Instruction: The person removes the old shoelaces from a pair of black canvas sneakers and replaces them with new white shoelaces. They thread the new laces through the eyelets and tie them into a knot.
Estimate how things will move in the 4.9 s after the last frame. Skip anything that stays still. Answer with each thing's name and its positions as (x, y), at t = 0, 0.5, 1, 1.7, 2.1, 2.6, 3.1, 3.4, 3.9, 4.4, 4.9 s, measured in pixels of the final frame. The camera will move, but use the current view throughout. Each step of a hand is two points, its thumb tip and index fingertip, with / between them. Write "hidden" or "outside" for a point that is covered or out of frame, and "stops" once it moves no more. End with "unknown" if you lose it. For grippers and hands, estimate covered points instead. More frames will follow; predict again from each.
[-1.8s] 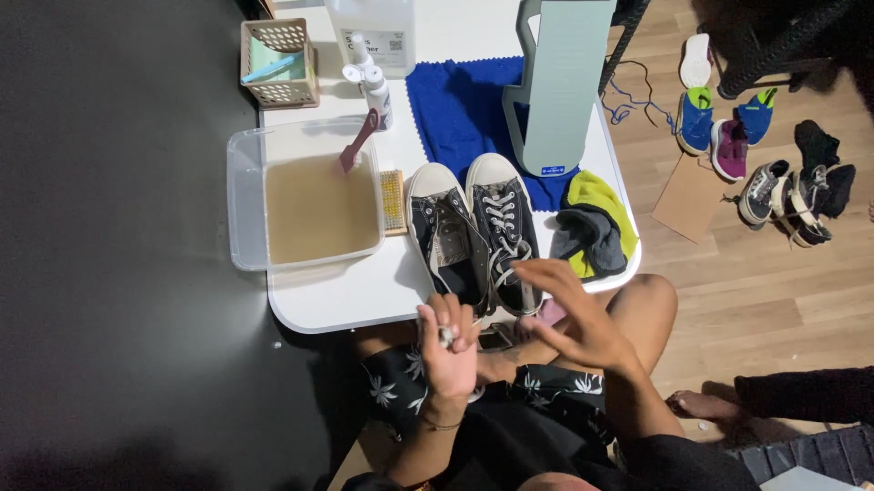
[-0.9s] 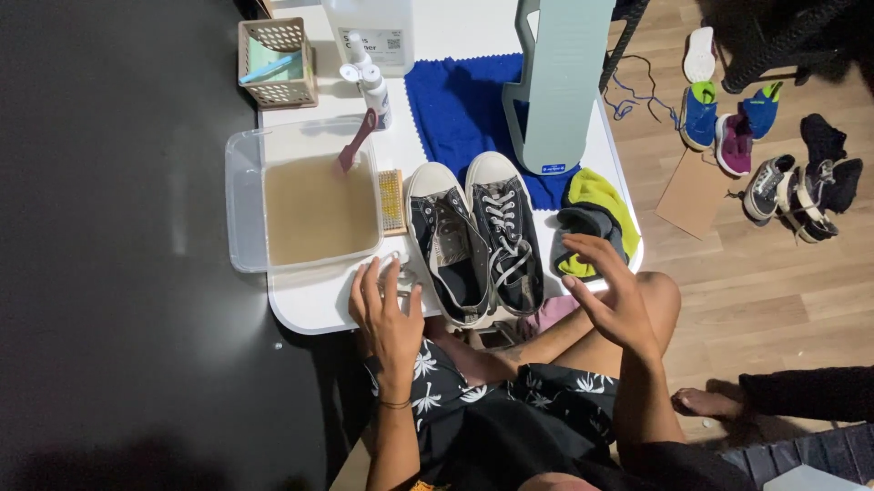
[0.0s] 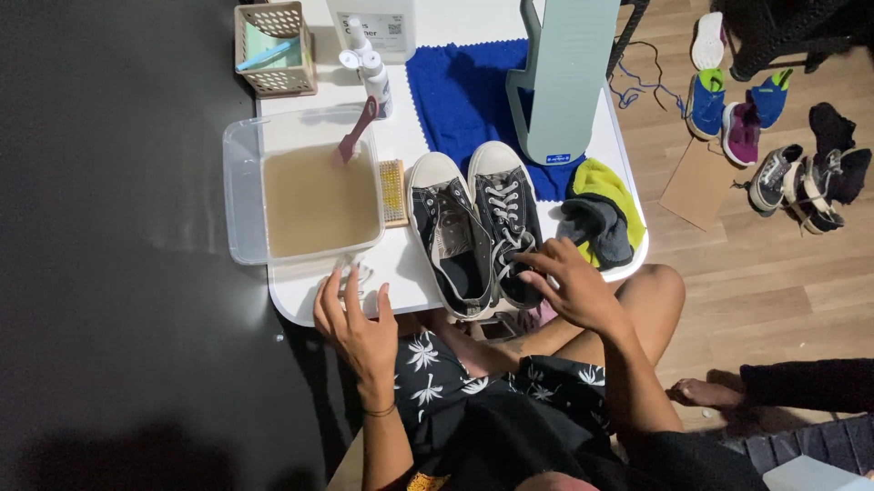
white shoelace: (507, 222) (510, 227) (520, 223) (522, 220) (516, 216) (523, 206) (529, 212) (519, 212) (527, 210) (514, 212) (521, 211)
left hand: (387, 283)/(360, 270) (467, 301)/(472, 294) (534, 313)/(528, 286) (532, 305)/(547, 286) (537, 306)/(542, 292) (542, 237)/(537, 222) (529, 230)/(526, 228) (496, 216)/(496, 219) (545, 224)/(542, 219) (469, 221)/(473, 222) (546, 221)/(545, 211)
right hand: (525, 276)/(518, 262) (547, 259)/(543, 261) (659, 237)/(629, 216) (565, 254)/(566, 238) (536, 245)/(544, 241) (546, 236)/(554, 238) (548, 230)/(553, 234) stops

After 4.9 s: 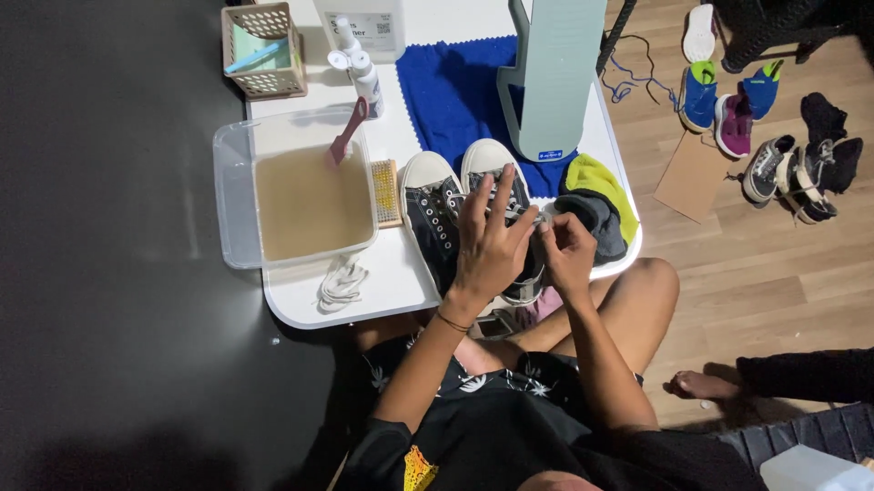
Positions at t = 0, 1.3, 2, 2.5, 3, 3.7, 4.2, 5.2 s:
left hand: (535, 218)/(534, 208) (538, 245)/(510, 194) (500, 234)/(492, 233) stops
right hand: (541, 224)/(544, 231) (540, 224)/(544, 231) (539, 226)/(543, 233) (523, 235)/(517, 217) (541, 208)/(544, 210) (520, 224)/(528, 225) (556, 207)/(560, 187) (583, 194)/(585, 195)

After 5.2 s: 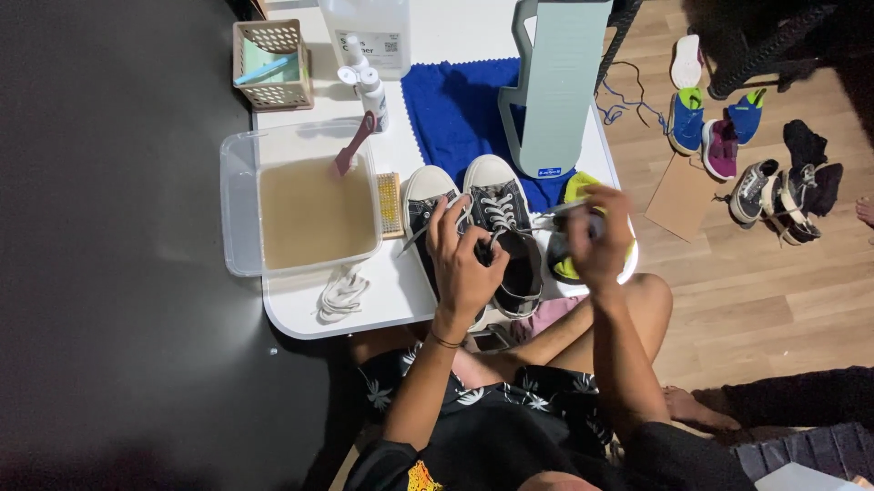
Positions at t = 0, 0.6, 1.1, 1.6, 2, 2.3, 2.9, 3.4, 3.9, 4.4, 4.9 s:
left hand: (495, 243)/(487, 245) (498, 243)/(488, 240) (502, 248)/(493, 244) (510, 232)/(504, 222) (516, 238)/(506, 235) (510, 234)/(498, 238) (482, 213)/(476, 204) (518, 233)/(514, 227) (467, 219)/(466, 220) (516, 235)/(509, 227) (472, 223)/(469, 223)
right hand: (581, 203)/(583, 205) (612, 191)/(619, 182) (511, 237)/(511, 228) (520, 232)/(510, 218) (523, 233)/(519, 221) stops

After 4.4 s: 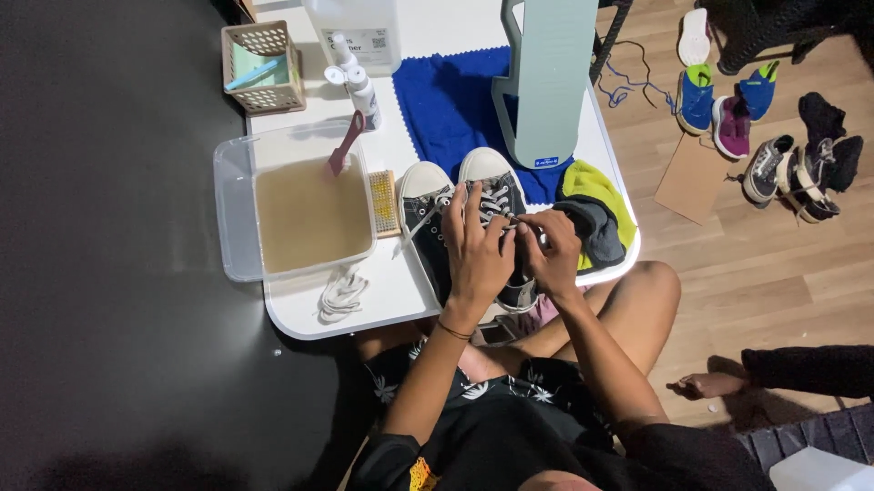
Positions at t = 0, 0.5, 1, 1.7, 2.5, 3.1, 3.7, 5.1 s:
left hand: (512, 230)/(505, 223) (464, 221)/(461, 220) (456, 233)/(454, 228) (493, 244)/(489, 237) (496, 229)/(484, 234) (496, 230)/(486, 234) (490, 237)/(481, 236) (488, 232)/(480, 232)
right hand: (522, 227)/(520, 215) (523, 225)/(521, 216) (527, 225)/(520, 212) (529, 229)/(509, 218) (533, 219)/(534, 208) (551, 209)/(543, 216) (499, 236)/(491, 230) (582, 188)/(574, 183)

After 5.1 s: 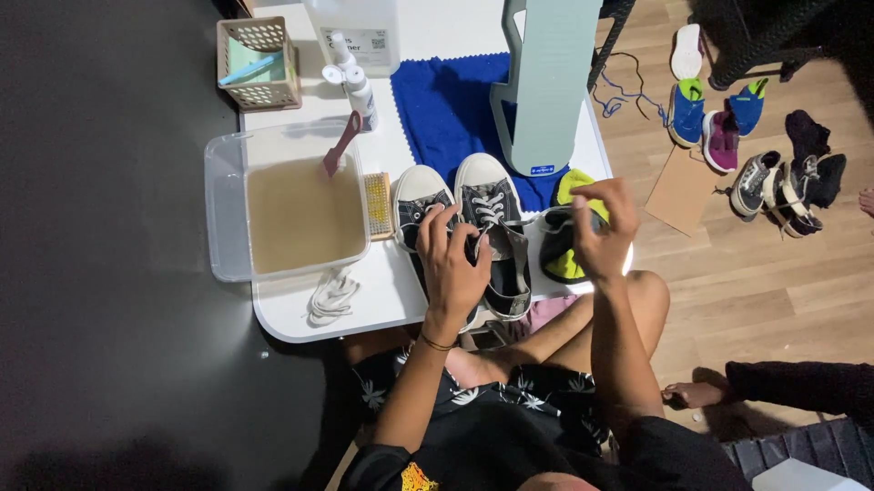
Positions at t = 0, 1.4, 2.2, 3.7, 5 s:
left hand: (485, 235)/(477, 236) (502, 219)/(494, 219) (463, 203)/(462, 212) (477, 207)/(475, 209) (513, 223)/(485, 221)
right hand: (579, 193)/(571, 188) (518, 224)/(514, 218) stops

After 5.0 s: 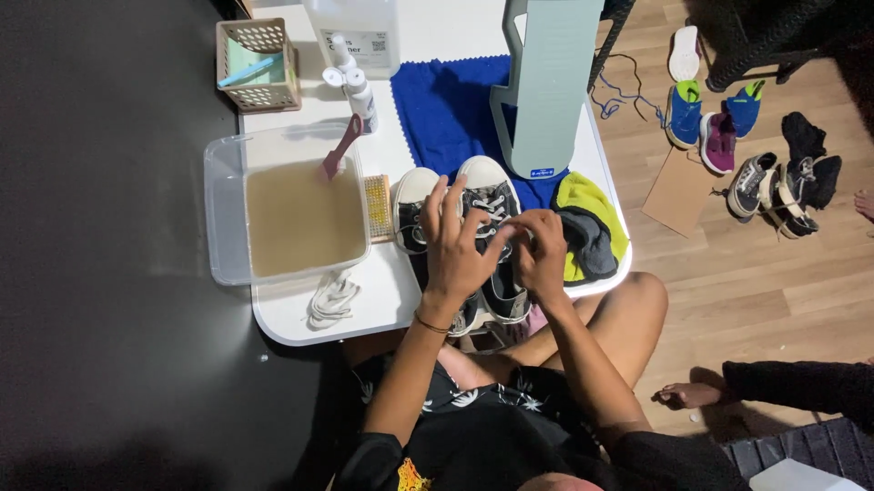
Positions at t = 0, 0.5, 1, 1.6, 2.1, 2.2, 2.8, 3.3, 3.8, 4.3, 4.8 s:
white shoelace: (488, 209) (489, 210) (491, 212) (489, 210) (491, 211) (491, 211) (498, 213) (492, 208) (502, 209) stops
left hand: (513, 226)/(485, 224) (492, 255)/(484, 235) (478, 234)/(474, 232) (481, 235)/(477, 233) (482, 237)/(477, 235) (481, 237)/(476, 236) (481, 235)/(476, 234) (508, 238)/(489, 233) (493, 214)/(489, 209) (492, 213)/(488, 216) (505, 219)/(498, 216)
right hand: (516, 228)/(507, 221) (507, 238)/(501, 230) (521, 222)/(524, 211) (502, 236)/(502, 231) (498, 244)/(491, 229) (493, 239)/(489, 230) (539, 220)/(534, 208) (524, 243)/(516, 215) (526, 238)/(517, 222) stops

